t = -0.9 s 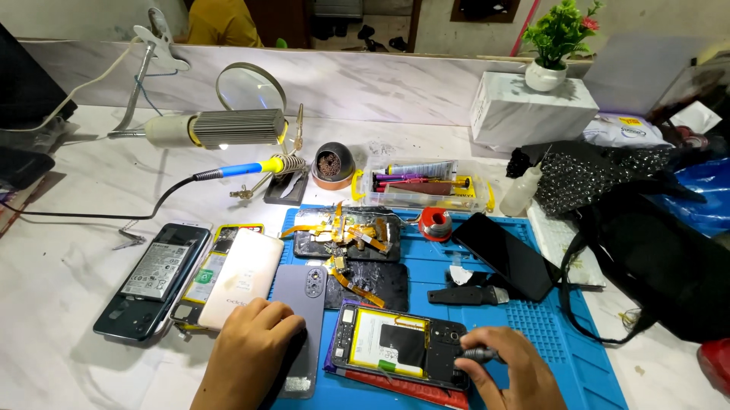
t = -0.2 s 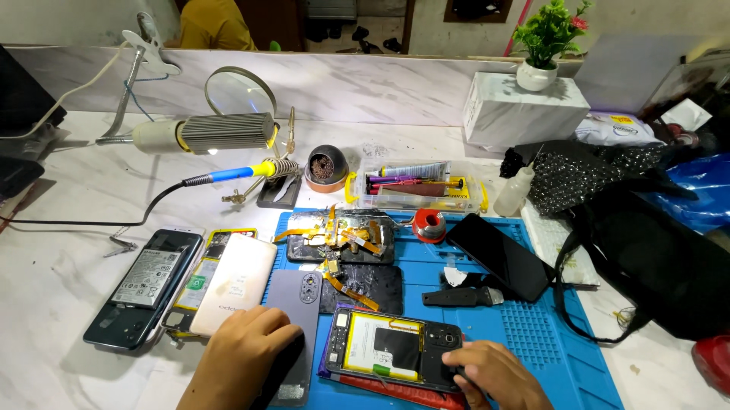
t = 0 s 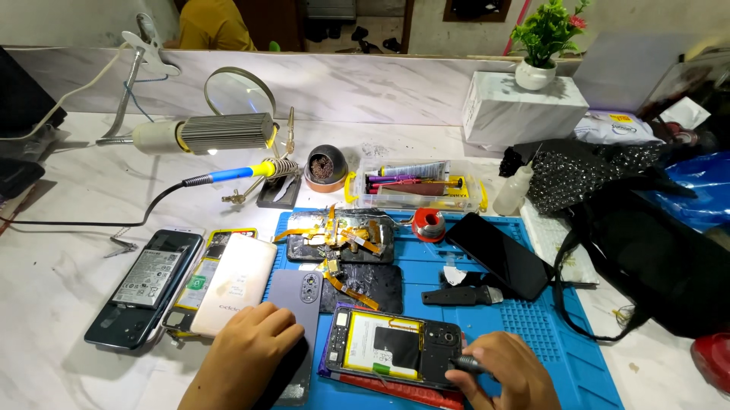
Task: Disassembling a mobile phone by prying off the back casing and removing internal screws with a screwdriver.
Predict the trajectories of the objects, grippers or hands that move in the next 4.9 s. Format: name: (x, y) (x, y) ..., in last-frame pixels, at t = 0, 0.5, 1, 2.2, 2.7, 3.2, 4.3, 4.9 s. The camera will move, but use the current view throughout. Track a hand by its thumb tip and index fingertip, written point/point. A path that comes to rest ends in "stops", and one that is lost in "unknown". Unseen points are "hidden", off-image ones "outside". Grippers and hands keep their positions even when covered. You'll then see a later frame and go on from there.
small dark precision screwdriver: (468, 363) (467, 363) (482, 362) (494, 382) (497, 383) (495, 374) (472, 374) (470, 391)
left hand: (286, 336)/(289, 341) (335, 339)/(335, 337) (435, 335)/(445, 332) (445, 356)/(448, 345) (447, 361)/(458, 337) (421, 311)/(427, 303) (415, 317)/(423, 310) (416, 316)/(423, 309)
right hand: (452, 379)/(479, 344) (467, 384)/(469, 340) (463, 363)/(483, 341) (496, 394)/(483, 358) (489, 397)/(485, 358) (473, 384)/(510, 331) (448, 391)/(473, 335) outside/(452, 357)

